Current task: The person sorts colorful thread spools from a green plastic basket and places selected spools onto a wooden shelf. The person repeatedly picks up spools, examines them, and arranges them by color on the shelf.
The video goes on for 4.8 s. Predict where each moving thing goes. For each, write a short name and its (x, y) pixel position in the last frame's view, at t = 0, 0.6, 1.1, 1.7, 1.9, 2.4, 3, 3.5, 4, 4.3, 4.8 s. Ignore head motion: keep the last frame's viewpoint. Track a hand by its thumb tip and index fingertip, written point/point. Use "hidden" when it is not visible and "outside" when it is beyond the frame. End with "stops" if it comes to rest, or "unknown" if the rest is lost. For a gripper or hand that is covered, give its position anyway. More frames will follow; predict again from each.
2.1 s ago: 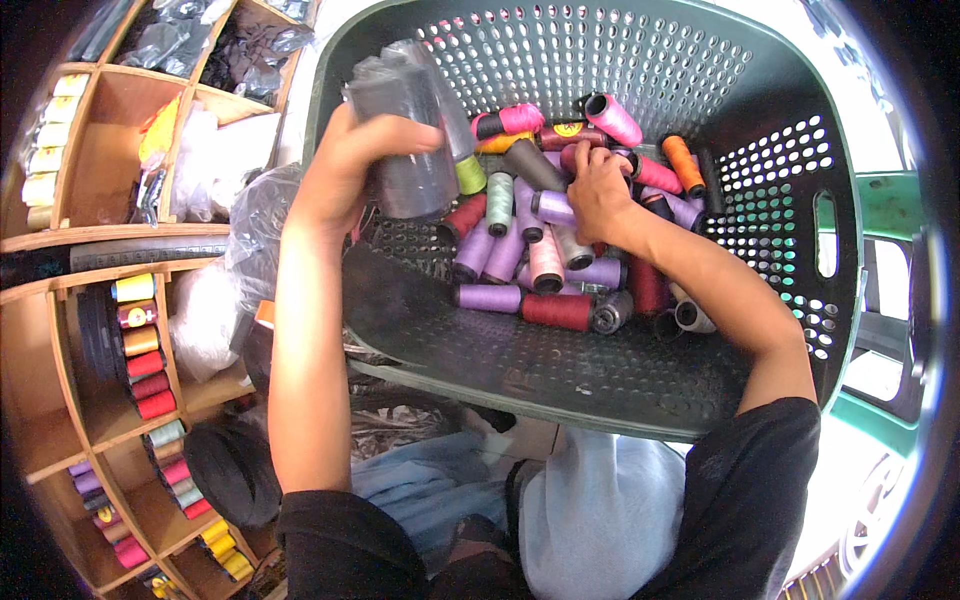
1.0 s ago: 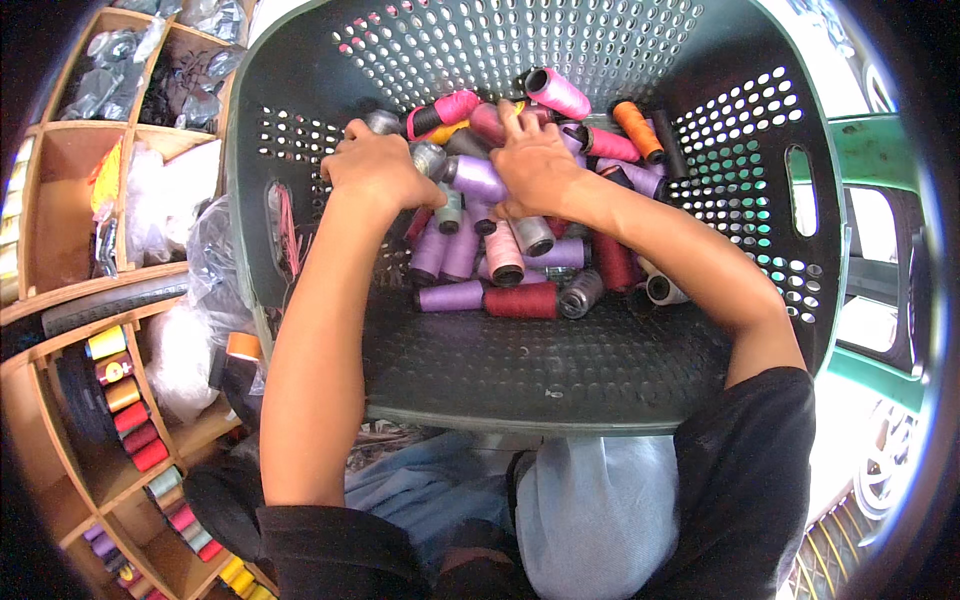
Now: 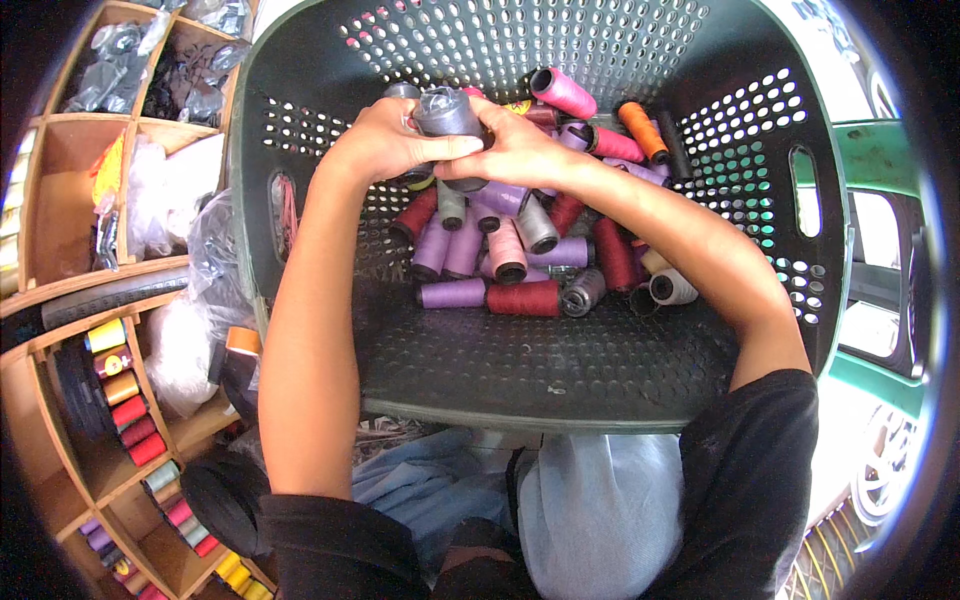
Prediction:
gray thread spool with round red-and-white label: (401, 102) (407, 99) (200, 224) (182, 465) (186, 501) (171, 597) (139, 587) (141, 585) (139, 582) (131, 584) (140, 585)
dark gray plastic-wrapped thread spool: (450, 129) (484, 111) (466, 117) (441, 174) (429, 172) (212, 385) (211, 518) (192, 507) (201, 511) (169, 513) (111, 558)
left hand: (473, 150)/(453, 135) (402, 149)/(413, 51) (236, 276)/(228, 198) (194, 459)/(181, 456) (197, 492)/(186, 491) (155, 594)/(161, 594) (129, 583)/outside (133, 582)/outside (134, 580)/outside (134, 577)/outside (141, 573)/outside
right hand: (437, 174)/(443, 116) (458, 137)/(464, 111) (464, 152)/(462, 112) (457, 183)/(418, 142) (431, 183)/(393, 137) (233, 377)/(174, 381) (226, 511)/(189, 518) (206, 502)/(176, 509) (212, 500)/(184, 516) (185, 513)/(154, 515) (125, 579)/(106, 555)

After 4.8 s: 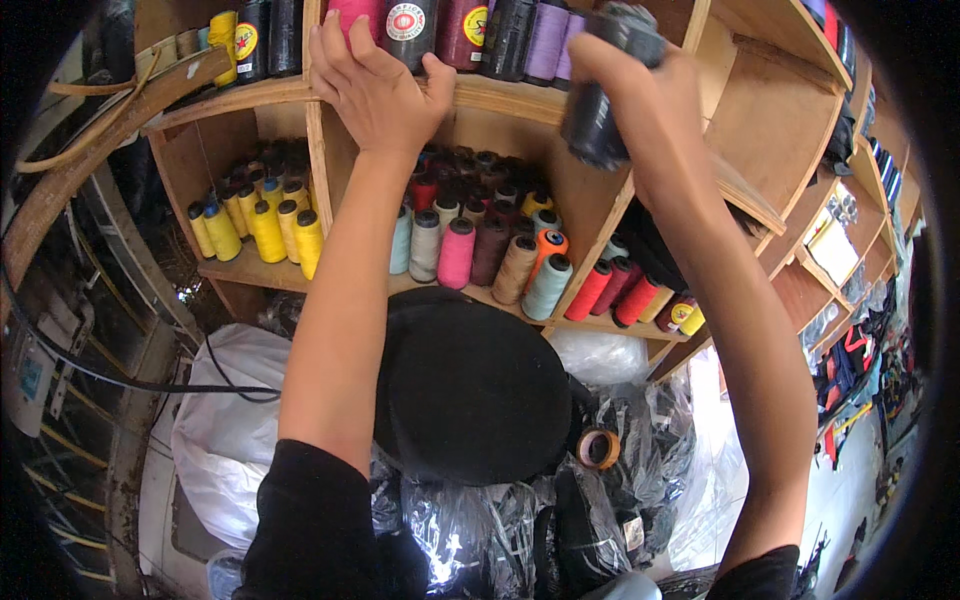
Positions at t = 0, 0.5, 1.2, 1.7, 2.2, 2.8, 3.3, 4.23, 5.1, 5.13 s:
dark gray plastic-wrapped thread spool: (609, 87) (489, 29) (474, 27) (470, 32) (472, 26) (464, 32) (467, 32) stops
left hand: (432, 58)/(362, 15) (433, 59)/(362, 15) (428, 57)/(353, 12) (423, 63)/(349, 13) (426, 71)/(351, 24) (409, 4)/outside (418, 22)/outside (435, 31)/outside (455, 57)/outside (450, 54)/outside
right hand: (559, 56)/(587, 59) outside (447, 36)/(508, 22) (436, 31)/(508, 30) (437, 67)/(501, 48) (431, 79)/(485, 52) (423, 97)/(497, 61) (465, 139)/(485, 102) (450, 138)/(485, 98) (448, 130)/(487, 94)

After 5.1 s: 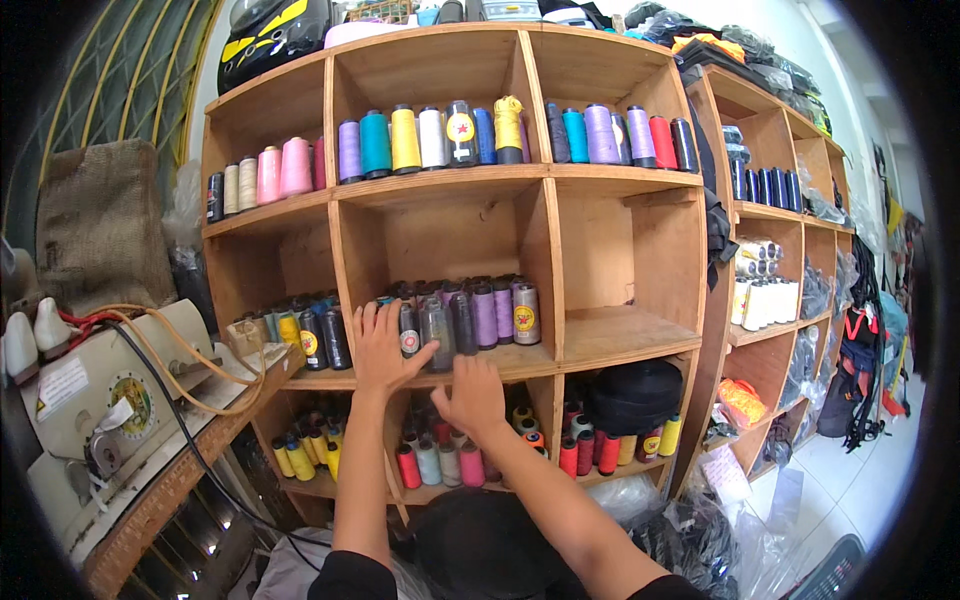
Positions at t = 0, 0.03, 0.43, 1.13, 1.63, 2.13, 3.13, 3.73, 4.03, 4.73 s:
left hand: (432, 345)/(395, 304) (429, 343)/(395, 303) (403, 329)/(395, 298) (397, 332)/(394, 294) (399, 339)/(386, 292) (405, 340)/(398, 296) (408, 342)/(396, 296) (401, 365)/(368, 329) (398, 384)/(364, 354) (619, 489)/(613, 459)
right hand: (443, 392)/(457, 362) (441, 388)/(458, 359) (432, 366)/(461, 353) (429, 375)/(465, 351) (448, 398)/(464, 359) (451, 399)/(464, 362) (438, 386)/(463, 365) (429, 392)/(463, 357) (433, 403)/(459, 359) (758, 580)/(764, 567)

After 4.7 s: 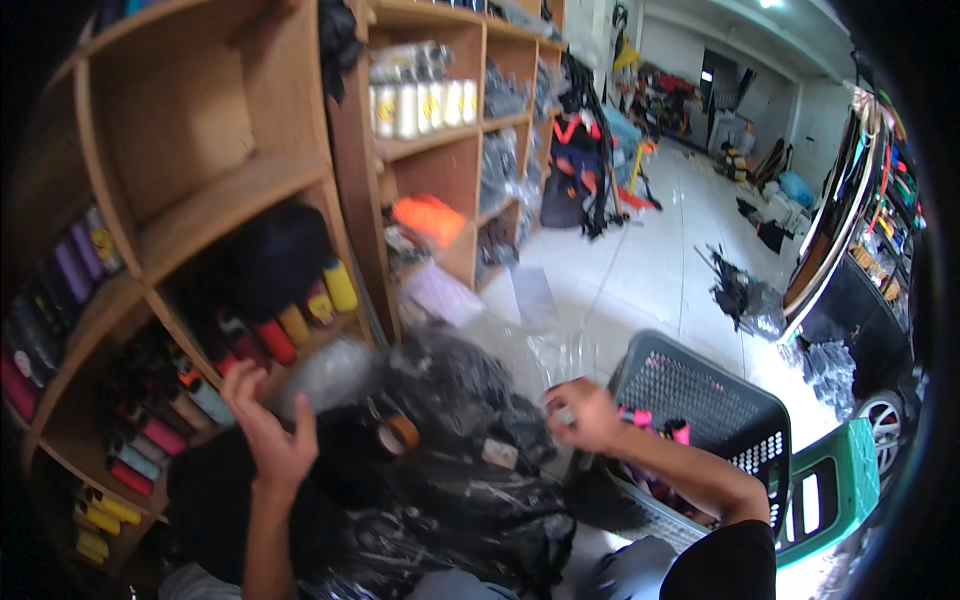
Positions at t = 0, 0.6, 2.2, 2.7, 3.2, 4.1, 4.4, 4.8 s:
large lavender thread spool with blue-and-red label: hidden (633, 464) hidden hidden hidden (597, 452) (615, 445) (614, 453)
maroon thread spool with yellow star label: hidden hidden hidden hidden (632, 466) (613, 472) (619, 460) (625, 458)
left hand: (291, 401)/(256, 375) (602, 436)/(626, 413) unknown
right hand: (547, 421)/(546, 407) (656, 486)/(651, 463) (632, 457)/(638, 444) (643, 469)/(652, 441) (635, 479)/(638, 473) (622, 489)/(623, 478) (618, 476)/(624, 460) (618, 467)/(629, 454)

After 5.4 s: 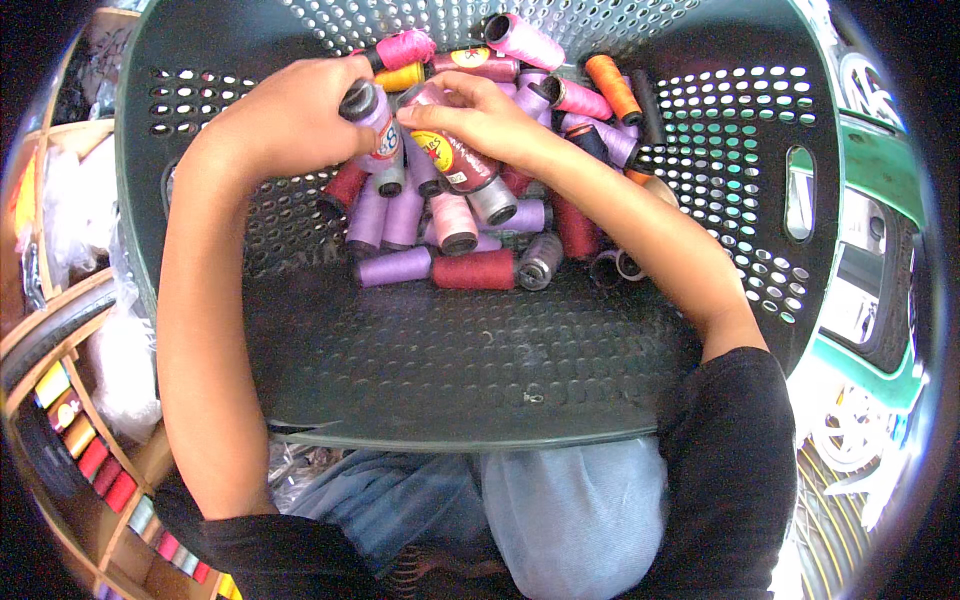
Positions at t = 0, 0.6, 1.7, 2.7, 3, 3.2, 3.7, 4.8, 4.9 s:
large lavender thread spool with blue-and-red label: (374, 127) (367, 86) (379, 100) (369, 102) (371, 109) (368, 113) (360, 127) (308, 160) (291, 161)
maroon thread spool with yellow star label: (447, 142) (449, 130) (465, 106) (456, 134) (459, 138) (457, 138) (460, 114) (431, 116) (421, 114)
left hand: (365, 142)/(364, 94) (368, 77)/(357, 55) (383, 19)/(368, 36) (368, 8)/(336, 36) (386, 13)/(346, 38) (399, 17)/(362, 33) (419, 36)/(371, 47) (435, 95)/(413, 79) (422, 86)/(402, 77)
right hand: (396, 122)/(405, 105) (435, 74)/(418, 80) (463, 48)/(405, 78) (393, 117)/(393, 82) (403, 118)/(398, 85) (402, 118)/(398, 84) (427, 69)/(421, 64) (431, 44)/(414, 25) (429, 41)/(410, 28)

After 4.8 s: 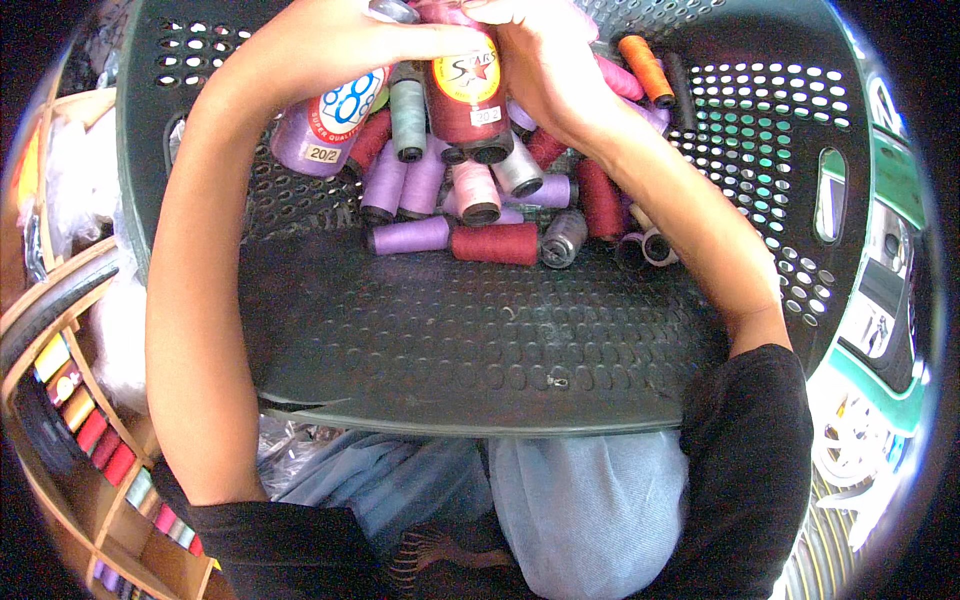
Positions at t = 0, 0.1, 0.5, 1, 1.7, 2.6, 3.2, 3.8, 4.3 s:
large lavender thread spool with blue-and-red label: (327, 114) (308, 115) (293, 102) (290, 94) (289, 92) (319, 104) (303, 103) stops
maroon thread spool with yellow star label: (465, 75) (454, 72) (402, 48) (385, 41) (391, 37) (447, 65) (419, 97) stops
hot pink thread spool: (618, 78) (618, 78) (576, 46) (532, 18) (449, 66) stops
left hand: (472, 52)/(447, 37) (458, 42)/(434, 34) (414, 18)/outside (391, 12)/outside (407, 2)/outside (458, 48)/(431, 16) (428, 44)/(407, 10) (429, 49)/(408, 14) (429, 41)/(409, 9)
right hand: (469, 2)/outside outside (550, 38)/outside (516, 25)/outside (529, 74)/(544, 28) (428, 116)/(409, 49) (469, 117)/(488, 72) (551, 109)/(571, 52) (557, 133)/(539, 79)

